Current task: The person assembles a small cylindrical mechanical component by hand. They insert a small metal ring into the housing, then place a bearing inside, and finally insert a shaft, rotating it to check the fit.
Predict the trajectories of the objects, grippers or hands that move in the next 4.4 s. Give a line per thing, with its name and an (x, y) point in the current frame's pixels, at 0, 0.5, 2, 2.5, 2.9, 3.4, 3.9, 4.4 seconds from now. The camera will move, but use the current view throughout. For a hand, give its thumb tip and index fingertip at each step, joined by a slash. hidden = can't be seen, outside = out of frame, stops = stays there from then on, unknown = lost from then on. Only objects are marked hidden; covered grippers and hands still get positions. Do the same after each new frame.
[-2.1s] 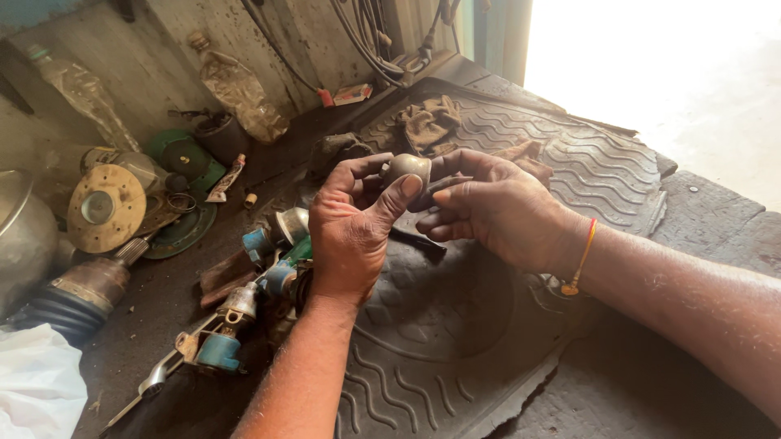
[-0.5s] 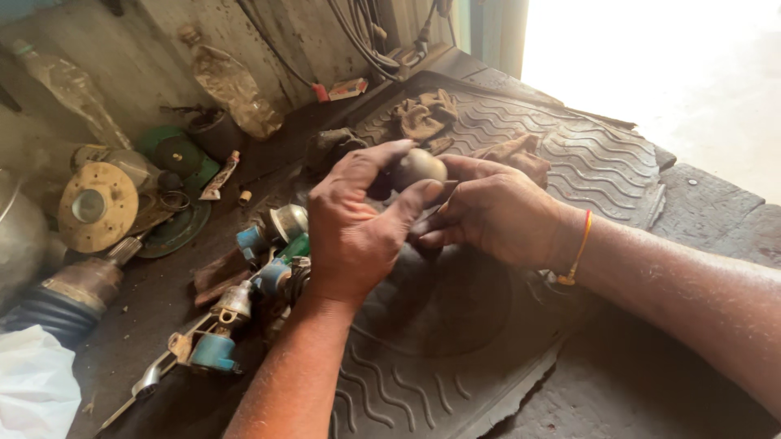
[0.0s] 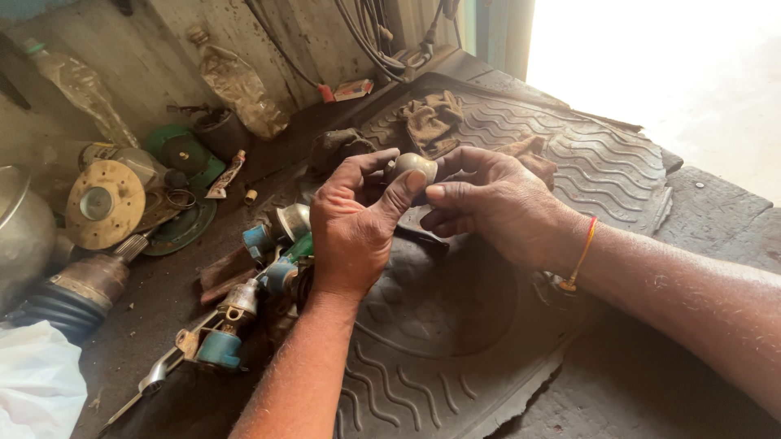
small cylindrical metal housing: (414, 172) (418, 174) (425, 188) (417, 202) (431, 190) (426, 199) (430, 191) (425, 186)
left hand: (421, 178)/(404, 154) (415, 182)/(404, 152) (396, 175)/(400, 190) (388, 170)/(397, 223) (400, 180)/(412, 186) (397, 173)/(416, 206) (402, 169)/(411, 207) (398, 173)/(423, 180)
right hand: (437, 185)/(431, 177) (448, 173)/(439, 173) (448, 186)/(462, 171) (438, 204)/(450, 177) (454, 184)/(462, 170) (444, 205)/(459, 171) (449, 198)/(467, 162) (432, 207)/(436, 147)

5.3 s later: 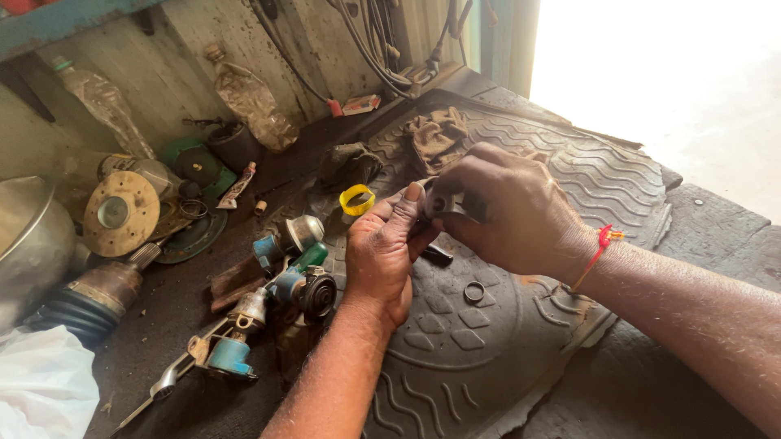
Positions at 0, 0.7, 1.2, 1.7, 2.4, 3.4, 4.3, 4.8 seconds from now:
small cylindrical metal housing: (436, 201) (430, 194) (434, 194) (429, 193) (437, 206) (438, 209) (452, 204) (456, 206)
left hand: (412, 189)/(430, 193) (399, 185)/(424, 193) (403, 186)/(427, 191) (394, 181)/(428, 193) (426, 197)/(445, 193) (430, 201)/(435, 197) (433, 194)/(440, 191) (435, 201)/(439, 200)
right hand: (443, 223)/(440, 195) (443, 213)/(433, 179) (441, 201)/(437, 179) (449, 194)/(444, 172) (454, 198)/(446, 191) (454, 204)/(436, 185) (462, 208)/(442, 183) (469, 208)/(444, 187)

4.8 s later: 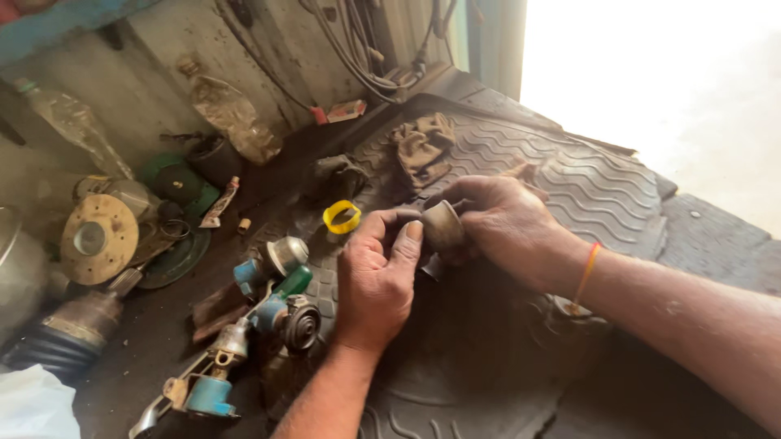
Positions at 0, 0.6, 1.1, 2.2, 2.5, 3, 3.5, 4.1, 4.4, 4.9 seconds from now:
small cylindrical metal housing: (441, 226) (421, 223) (424, 240) (430, 236) (427, 235) (415, 225) (416, 222) (412, 223) (414, 217) (432, 216)
left hand: (416, 224)/(422, 222) (383, 219)/(410, 213) (390, 215)/(421, 232) (389, 213)/(416, 225) (392, 217)/(420, 226) (376, 213)/(409, 220) (375, 217)/(405, 224) (382, 195)/(408, 220) (381, 204)/(414, 218) (436, 238)/(426, 210)
right hand: (455, 226)/(428, 204) (419, 264)/(416, 195) (419, 278)/(418, 209) (422, 273)/(430, 206) (419, 270)/(434, 199) (421, 261)/(420, 237) (420, 257)/(419, 233) (413, 258)/(419, 235) (417, 249)/(424, 229) (429, 239)/(449, 227)

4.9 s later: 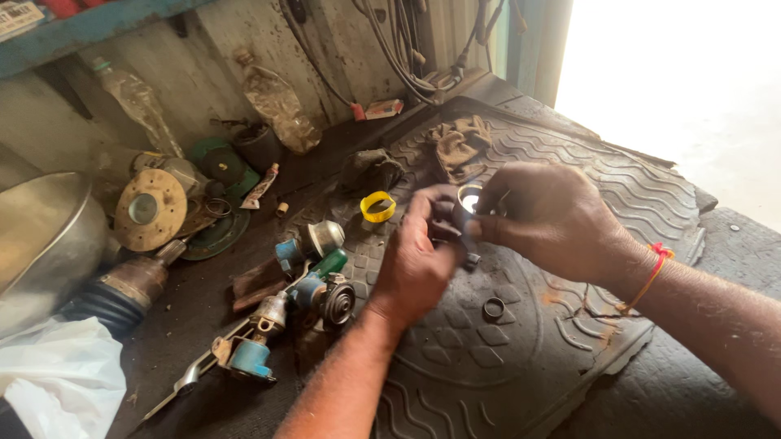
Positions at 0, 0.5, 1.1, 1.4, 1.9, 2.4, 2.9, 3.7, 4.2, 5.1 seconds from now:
small cylindrical metal housing: (467, 207) (442, 193) (445, 191) (449, 195) (451, 199) (452, 198) stops
left hand: (470, 229)/(461, 201) (452, 215)/(446, 186) (449, 211)/(448, 189) (451, 212)/(447, 190) (453, 217)/(450, 193) (453, 216)/(450, 193) (456, 218)/(451, 197) (455, 220)/(450, 199) (454, 221)/(450, 200) (446, 218)/(444, 201)
right hand: (463, 228)/(482, 220) (473, 202)/(462, 218) (469, 204)/(463, 228) (459, 230)/(484, 224) (473, 218)/(468, 241) (472, 221)/(480, 233) (458, 239)/(482, 237) (466, 237)/(482, 233) (462, 236)/(473, 228) (454, 248)/(481, 237)

